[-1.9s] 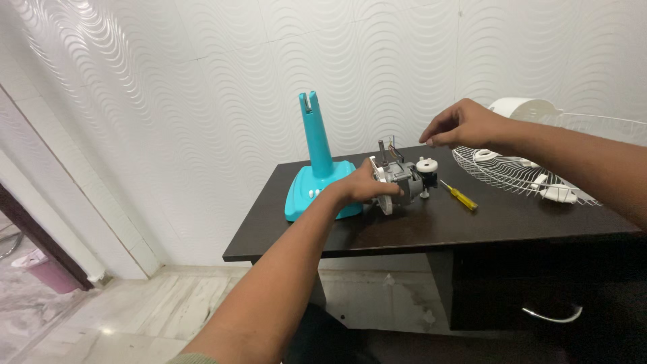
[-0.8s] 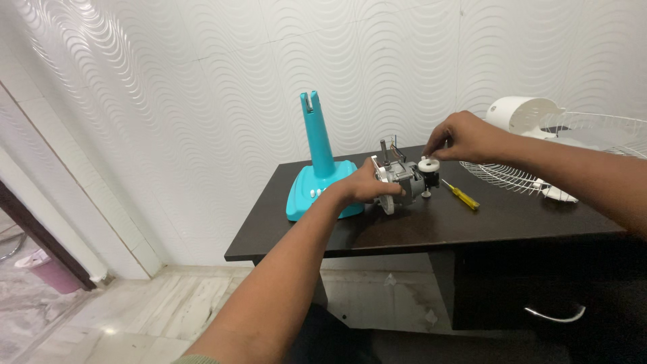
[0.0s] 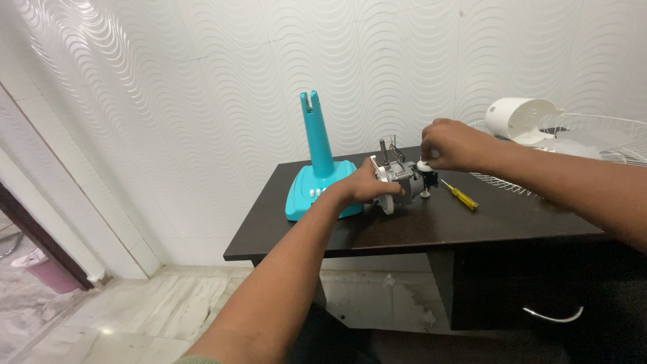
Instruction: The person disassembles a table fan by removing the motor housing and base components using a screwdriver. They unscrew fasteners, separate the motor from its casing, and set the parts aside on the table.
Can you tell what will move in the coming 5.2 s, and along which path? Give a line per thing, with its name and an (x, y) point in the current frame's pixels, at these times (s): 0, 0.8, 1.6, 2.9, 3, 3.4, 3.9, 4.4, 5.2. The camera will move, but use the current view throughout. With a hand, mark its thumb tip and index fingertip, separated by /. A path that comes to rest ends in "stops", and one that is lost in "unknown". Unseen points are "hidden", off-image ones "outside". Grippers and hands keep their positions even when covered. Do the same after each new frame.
yellow screwdriver: (461, 196) (461, 196) (461, 196) (451, 109) (442, 117) (431, 127) (432, 129) (430, 130) (435, 132)
right hand: (428, 167)/(430, 163) (443, 158)/(430, 160) (438, 166)/(434, 163) (451, 104)/(448, 100) (441, 116)/(436, 106) (429, 124)/(424, 114) (430, 123)/(422, 113) (428, 130)/(425, 120) (432, 115)/(434, 108)

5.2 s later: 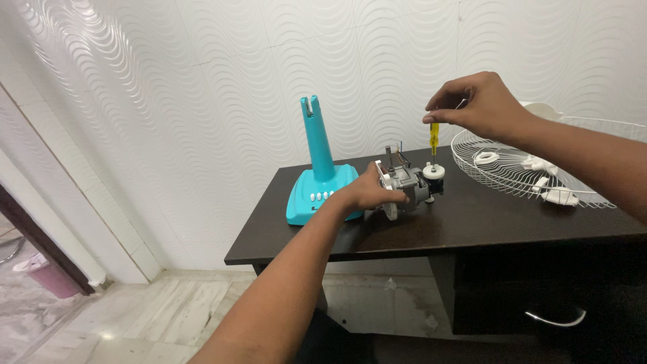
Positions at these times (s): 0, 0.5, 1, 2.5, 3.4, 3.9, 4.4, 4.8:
yellow screwdriver: (434, 136) (431, 135) (427, 134) (436, 138) (435, 140) (433, 141) (437, 142) (451, 168)
left hand: (403, 201)/(382, 172) (404, 202)/(382, 171) (403, 199)/(382, 172) (404, 200)/(382, 171) (403, 201)/(381, 172) (404, 202)/(382, 172) (405, 202)/(384, 171) (410, 215)/(387, 175)
right hand: (431, 120)/(433, 113) (425, 117)/(430, 112) (423, 116)/(423, 112) (426, 126)/(453, 116) (424, 128)/(457, 123) (431, 147)/(429, 140) (440, 160)/(433, 142) (449, 163)/(470, 151)

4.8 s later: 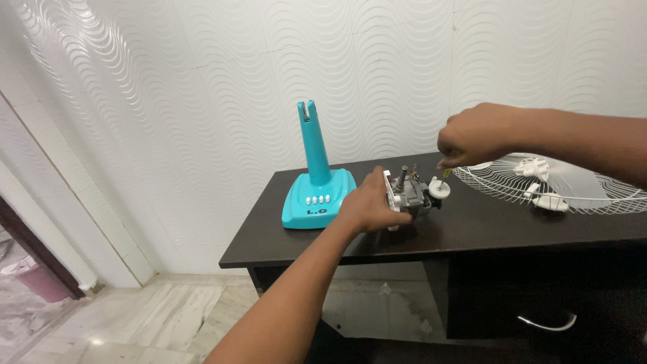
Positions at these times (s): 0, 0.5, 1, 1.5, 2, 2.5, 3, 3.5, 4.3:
grey fan motor with white end plate: (410, 196) (416, 199) (418, 200) (419, 202) (418, 203) (422, 207) (420, 207) (421, 210) (415, 205)
yellow screwdriver: (446, 174) (467, 193) (462, 196) (456, 199) (454, 199) (457, 209) (457, 210) (464, 210) (442, 173)
left hand: (406, 220)/(383, 180) (411, 226)/(390, 177) (414, 227)/(394, 167) (409, 228)/(400, 172) (410, 230)/(400, 174) (409, 238)/(407, 179) (408, 241)/(403, 182) (410, 243)/(404, 185) (409, 241)/(396, 198)
right hand: (444, 169)/(464, 158) (464, 201)/(472, 198) (472, 210)/(469, 198) (460, 203)/(473, 204) (458, 198)/(470, 214) (464, 211)/(473, 214) (461, 218)/(455, 207) (460, 213)/(462, 207) (433, 151)/(419, 160)

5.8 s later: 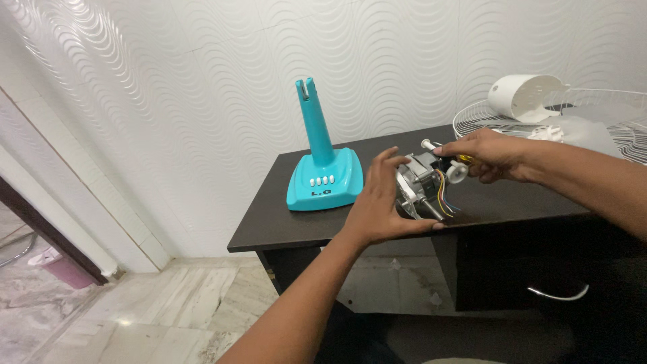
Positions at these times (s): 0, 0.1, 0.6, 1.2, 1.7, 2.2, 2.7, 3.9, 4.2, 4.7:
grey fan motor with white end plate: (423, 181) (421, 179) (419, 177) (412, 159) (414, 160) (411, 159) (385, 144) (388, 153) (382, 151) (379, 155)
yellow screwdriver: (463, 158) (463, 158) (460, 143) (467, 133) (468, 135) (467, 133) (465, 142) (446, 166) (463, 174) (463, 174)
left hand: (436, 228)/(404, 159) (434, 219)/(402, 155) (427, 194)/(396, 166) (415, 190)/(389, 142) (412, 193)/(391, 143) (413, 192)/(387, 139) (405, 173)/(345, 132) (406, 180)/(351, 133) (403, 175)/(345, 136) (401, 173)/(344, 138)
right hand: (437, 151)/(450, 165) (438, 150)/(455, 165) (445, 155)/(446, 166) (444, 158)/(432, 117) (447, 159)/(433, 116) (444, 157)/(436, 108) (466, 140)/(451, 146) (450, 170)/(449, 147) (492, 112)/(489, 106) (482, 112)/(495, 98)

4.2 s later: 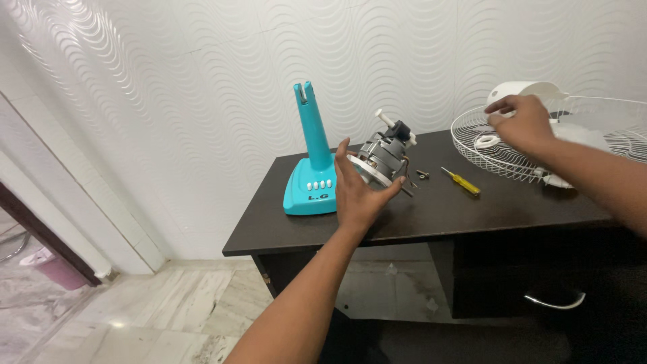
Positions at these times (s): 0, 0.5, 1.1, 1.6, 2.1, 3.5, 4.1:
grey fan motor with white end plate: (382, 156) (378, 160) (384, 159) (392, 160) (398, 177) (397, 183) (384, 181)
white plastic motor housing: (524, 95) (521, 95) (497, 88) (488, 115) (471, 102) (328, 120) (307, 145)
left hand: (402, 181)/(345, 140) (400, 178)/(343, 142) (412, 184)/(358, 162) (412, 180)/(364, 169) (393, 167)/(371, 168) (352, 150)/(294, 129) (328, 169)/(279, 159)
right hand: (491, 120)/(488, 113) (481, 119)/(494, 106) (485, 101)/(491, 88) (498, 154)/(491, 129) (489, 144)/(484, 122) (428, 140)/(407, 97) (369, 217)/(397, 149)

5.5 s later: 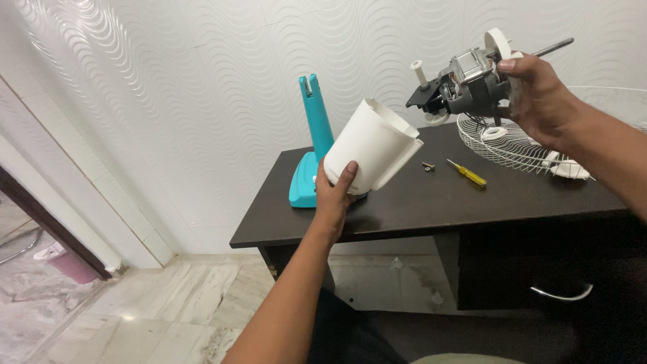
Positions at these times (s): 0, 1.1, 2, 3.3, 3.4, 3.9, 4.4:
grey fan motor with white end plate: (475, 84) (433, 123) (428, 136) (407, 129) (406, 130) (412, 127) (407, 132)
white plastic motor housing: (372, 148) (412, 166) (412, 170) (410, 169) (410, 169) stops
left hand: (354, 162)/(341, 152) (427, 208)/(380, 156) (420, 208)/(389, 160) (424, 203)/(383, 165) (424, 202)/(383, 164) (432, 200)/(388, 162) (436, 184)/(388, 136)
right hand: (501, 69)/(486, 64) (432, 154)/(427, 105) (428, 95)/(412, 123) (405, 153)/(400, 113) (405, 152)/(398, 111) (411, 146)/(406, 105) (403, 159)/(404, 115)

